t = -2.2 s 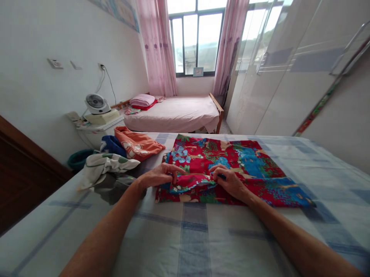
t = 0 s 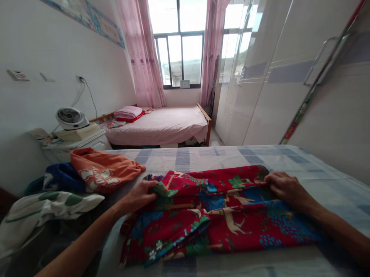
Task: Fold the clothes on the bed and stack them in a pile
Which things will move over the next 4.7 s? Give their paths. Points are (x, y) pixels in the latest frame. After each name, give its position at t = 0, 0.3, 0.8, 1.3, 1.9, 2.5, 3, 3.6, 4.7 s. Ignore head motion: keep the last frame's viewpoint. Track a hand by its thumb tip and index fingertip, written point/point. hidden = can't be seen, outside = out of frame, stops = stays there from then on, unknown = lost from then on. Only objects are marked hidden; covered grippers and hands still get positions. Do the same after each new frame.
left hand: (158, 197)/(164, 196) (155, 193)/(164, 191) (159, 200)/(160, 201) (155, 201)/(161, 196) (145, 223)/(145, 214) (145, 218)/(147, 218) (139, 207)/(143, 198) (143, 212)/(145, 202) (152, 207)/(151, 200)
right hand: (272, 184)/(266, 184) (278, 189)/(273, 188) (280, 195)/(274, 196) (275, 194)/(268, 190) (225, 213)/(223, 209) (201, 210)/(206, 215) (206, 206)/(203, 200) (213, 200)/(209, 186) (217, 192)/(210, 178)

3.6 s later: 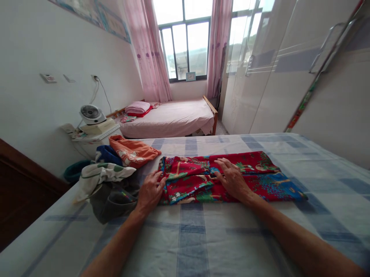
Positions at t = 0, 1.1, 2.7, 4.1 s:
red and blue floral garment: (223, 178) (227, 179) (256, 179) (256, 174)
left hand: (165, 178)/(165, 173) (172, 173)/(171, 170) (241, 195)/(243, 185) (245, 198)/(244, 198)
right hand: (217, 171)/(214, 162) (219, 164)/(215, 156) (288, 177)/(289, 184) (296, 189)/(280, 179)

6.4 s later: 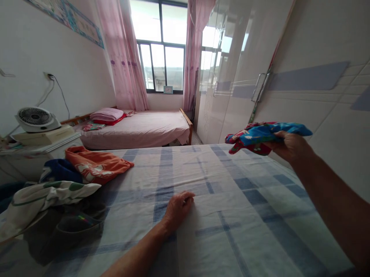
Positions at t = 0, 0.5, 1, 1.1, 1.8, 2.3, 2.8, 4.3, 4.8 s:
red and blue floral garment: (266, 136) (266, 173) (248, 177) stops
orange Snoopy T-shirt: (97, 165) (97, 165) (97, 165) (97, 165) (97, 165) (97, 165) (168, 188) (166, 213) (164, 214)
left hand: (190, 199)/(196, 198) (190, 200)/(197, 199) (190, 201)/(197, 198) (188, 200)/(196, 198) (159, 180)/(160, 172) (114, 174)/(113, 167) (203, 214)/(207, 205) (174, 203)/(172, 203) (170, 198)/(172, 203)
right hand: (277, 132)/(270, 134) (291, 181)/(285, 180) (217, 170)/(218, 159) (206, 174)/(207, 163) (194, 185)/(191, 179) (193, 185)/(191, 180) (195, 189)/(189, 181) (183, 195)/(180, 198) (177, 207)/(176, 208)

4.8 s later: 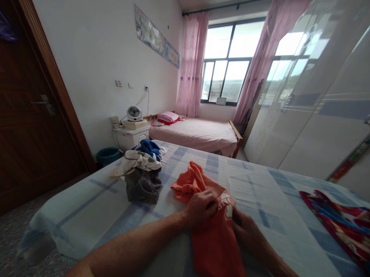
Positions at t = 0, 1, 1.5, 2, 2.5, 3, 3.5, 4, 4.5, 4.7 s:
orange Snoopy T-shirt: (210, 214) (220, 212) (220, 210) (217, 213) (213, 199) (222, 201) (212, 194) (215, 203) (213, 195) (224, 214)
left hand: (217, 203)/(218, 208) (201, 186)/(201, 189) (205, 194)/(205, 193) (205, 192)/(204, 194) (212, 199)/(209, 191) (216, 197)/(216, 195) (217, 194)/(217, 196) (226, 211)/(230, 216) (198, 177)/(202, 179) (222, 207)/(225, 211)
right hand: (223, 215)/(220, 216) (259, 199)/(258, 196) unknown

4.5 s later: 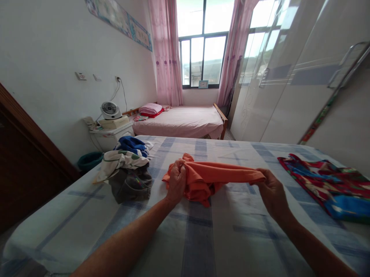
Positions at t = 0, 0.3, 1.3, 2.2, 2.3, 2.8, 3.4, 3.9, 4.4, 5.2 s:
orange Snoopy T-shirt: (202, 178) (214, 194) (206, 199) (208, 202) (209, 203) (225, 162) (213, 173) (224, 159) (207, 200) (206, 190)
left hand: (186, 165)/(190, 166) (212, 188)/(216, 190) (217, 195)/(217, 194) (214, 194)/(217, 196) (211, 191)/(215, 193) (183, 141)/(184, 144) (183, 159)/(185, 159) (190, 145)/(189, 143) (186, 186)/(182, 195) (184, 152)/(185, 153)
right hand: (253, 175)/(253, 173) (248, 176)/(242, 175) (220, 197)/(219, 198) (226, 196)/(225, 198) (228, 195)/(226, 193) (301, 149)/(301, 145) (248, 133)/(249, 135) (296, 154)/(289, 153) (273, 196)/(268, 192) (244, 152)/(243, 154)

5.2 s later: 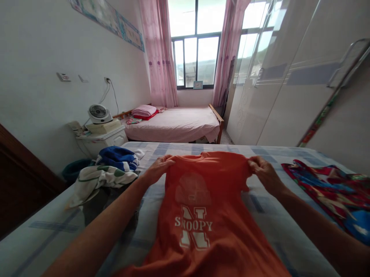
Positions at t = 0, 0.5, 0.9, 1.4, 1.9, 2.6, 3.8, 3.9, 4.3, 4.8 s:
orange Snoopy T-shirt: (205, 212) (203, 194) (207, 208) (205, 210) (199, 236) (193, 232) (229, 101) (230, 95) (214, 185) (216, 192)
left hand: (178, 164)/(179, 165) (184, 134)/(182, 126) (176, 213)/(178, 210) (186, 264)/outside (144, 224)/(146, 212) (108, 236)/(113, 228) (140, 83)/(148, 85) (140, 80)/(148, 82) (157, 194)/(160, 189) (157, 205)/(161, 193)

